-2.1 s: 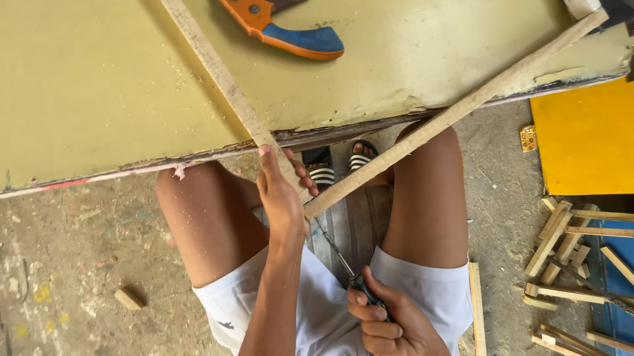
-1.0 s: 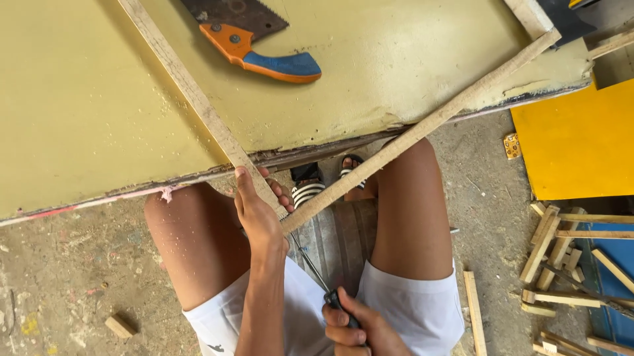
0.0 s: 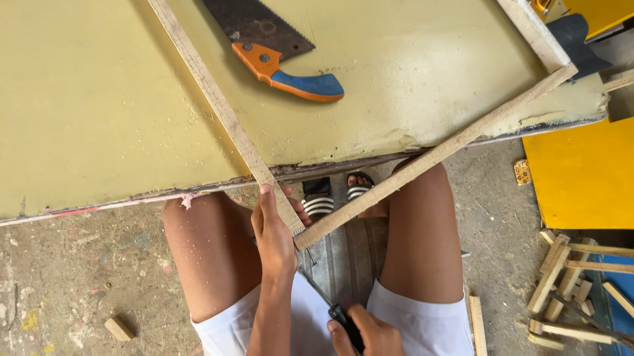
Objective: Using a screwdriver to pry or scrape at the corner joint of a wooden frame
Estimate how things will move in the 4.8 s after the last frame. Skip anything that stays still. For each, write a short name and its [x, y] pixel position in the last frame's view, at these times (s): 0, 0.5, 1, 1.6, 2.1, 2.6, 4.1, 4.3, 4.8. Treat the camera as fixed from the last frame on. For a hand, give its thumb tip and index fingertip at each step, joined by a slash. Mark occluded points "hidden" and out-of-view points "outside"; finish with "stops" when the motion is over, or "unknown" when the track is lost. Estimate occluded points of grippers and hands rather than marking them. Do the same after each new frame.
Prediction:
black-handled screwdriver: [336, 311] [348, 311] [343, 316] [345, 308] [343, 283] [335, 285] [324, 281] stops
wooden frame: [440, 152] [436, 154] [439, 152] [439, 147] [436, 124] [428, 128] [429, 124] [434, 123] [417, 123]
left hand: [262, 188]/[293, 193] [267, 188]/[294, 193] [268, 191]/[295, 197] [265, 189]/[290, 187] [283, 168]/[299, 194] [280, 184]/[300, 203] [267, 189]/[282, 207] [273, 191]/[284, 212] [309, 244]/[323, 252]
right hand: [334, 323]/[347, 326] [346, 324]/[352, 332] [339, 327]/[349, 326] [342, 319]/[351, 306] [340, 295]/[347, 292] [330, 295]/[338, 308] [334, 273]/[331, 301] [347, 261]/[336, 300] [330, 315]/[335, 303]

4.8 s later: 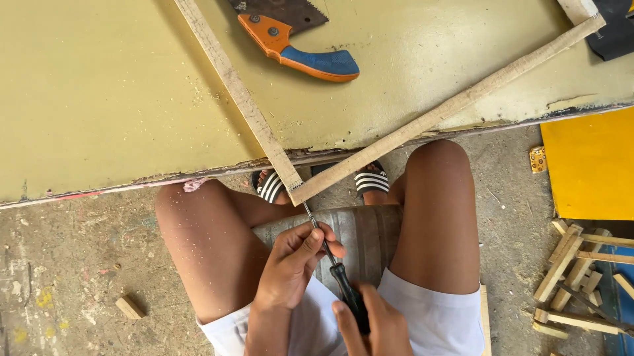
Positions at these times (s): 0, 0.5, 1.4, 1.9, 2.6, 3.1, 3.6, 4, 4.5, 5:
black-handled screwdriver: [338, 271] [336, 271] [336, 262] [331, 263] [323, 262] [327, 261] stops
left hand: [319, 231]/[334, 240] [322, 232]/[333, 244] [319, 224]/[317, 242] [319, 224]/[315, 246] [315, 221]/[309, 240] [317, 222]/[311, 241] [316, 220]/[312, 238] [303, 219]/[322, 226] stops
right hand: [339, 304]/[344, 291] [348, 301]/[350, 322] [344, 303]/[352, 290] [327, 287]/[349, 291] [334, 265]/[336, 292] [333, 280]/[339, 301] [346, 264]/[329, 293] [331, 281]/[333, 282] [327, 287]/[337, 280] [325, 289]/[333, 289]

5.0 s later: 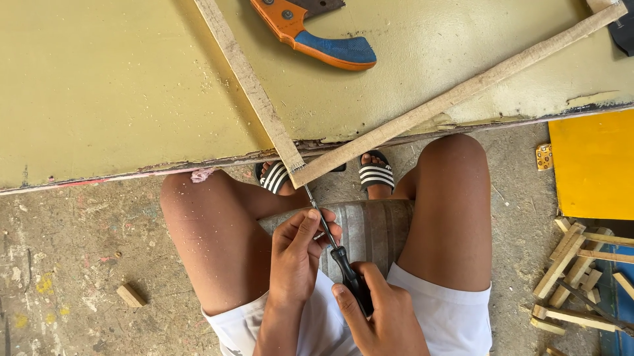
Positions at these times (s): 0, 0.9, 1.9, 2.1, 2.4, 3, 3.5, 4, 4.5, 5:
left hand: [314, 213]/[330, 224] [314, 213]/[328, 224] [311, 213]/[318, 223] [312, 213]/[320, 223] [311, 214]/[320, 223] [313, 214]/[324, 225] [328, 231]/[350, 218] [331, 260]/[353, 253] [329, 260]/[352, 259] [340, 252]/[352, 262]
right hand: [337, 286]/[344, 285] [337, 289]/[342, 284] [360, 296]/[348, 297] [358, 294]/[353, 301] [358, 296]/[357, 306] [329, 310]/[351, 310] [358, 286]/[363, 306] [353, 286]/[334, 278] [353, 283]/[334, 294] [367, 269]/[342, 248]

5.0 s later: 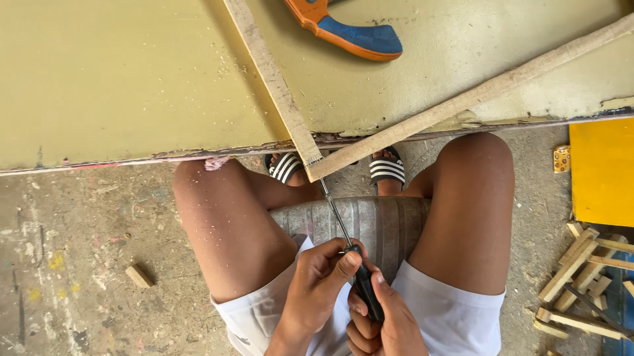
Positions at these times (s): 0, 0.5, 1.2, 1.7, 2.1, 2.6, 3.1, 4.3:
black-handled screwdriver: [354, 252] [354, 249] [350, 252] [353, 252] [352, 246] [347, 242] [349, 243] [389, 286]
wooden frame: [479, 94] [479, 94] [479, 94] [479, 94] [479, 94] [486, 87] [487, 87] [518, 114]
left hand: [356, 252]/[366, 262] [361, 252]/[366, 258] [344, 242]/[353, 251] [357, 242]/[358, 236] [288, 150]/[291, 184] [314, 152]/[313, 169] [313, 153]/[314, 168] [314, 127]/[337, 156]
right hand: [380, 269]/[354, 246] [360, 278]/[351, 278] [359, 265]/[355, 295] [358, 264]/[358, 280] [349, 261]/[362, 272] [335, 247]/[348, 261] [350, 233]/[351, 256] [385, 296]/[380, 279]

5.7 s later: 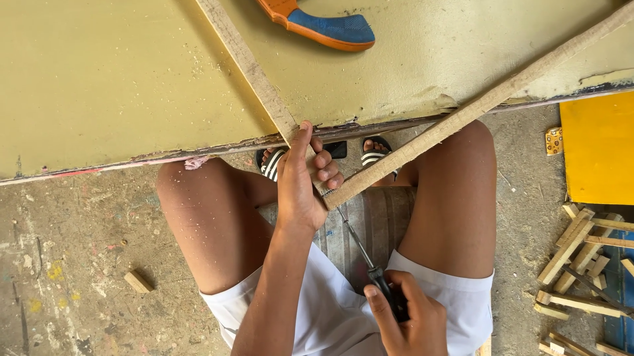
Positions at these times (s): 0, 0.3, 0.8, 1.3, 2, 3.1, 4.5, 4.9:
right hand: [371, 290]/[378, 288] [387, 292]/[387, 293] [378, 294]/[383, 288] [365, 287]/[381, 298] [376, 261]/[381, 301] [363, 261]/[380, 296] [377, 237]/[367, 290] [366, 276]/[378, 276]

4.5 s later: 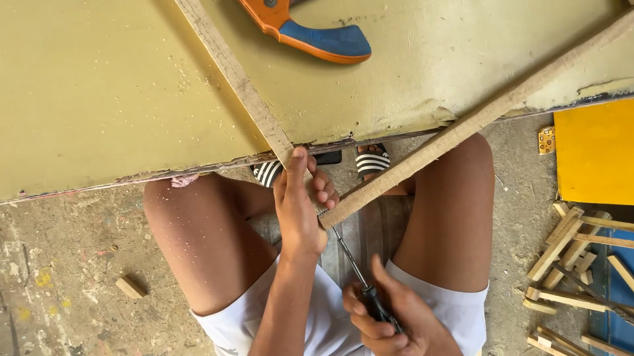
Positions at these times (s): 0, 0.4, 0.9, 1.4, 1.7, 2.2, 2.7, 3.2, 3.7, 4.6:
black-handled screwdriver: [369, 292] [371, 286] [360, 283] [370, 287] [372, 283] [367, 287] [361, 291] [365, 289] [363, 292] [365, 278]
right hand: [372, 254]/[361, 311] [361, 292]/[372, 291] [357, 265]/[359, 306] [357, 293]/[366, 294] [361, 288]/[385, 308] [364, 269]/[384, 307] [346, 296]/[352, 304] [356, 294]/[376, 311] [362, 272]/[382, 314] [357, 286]/[380, 305]

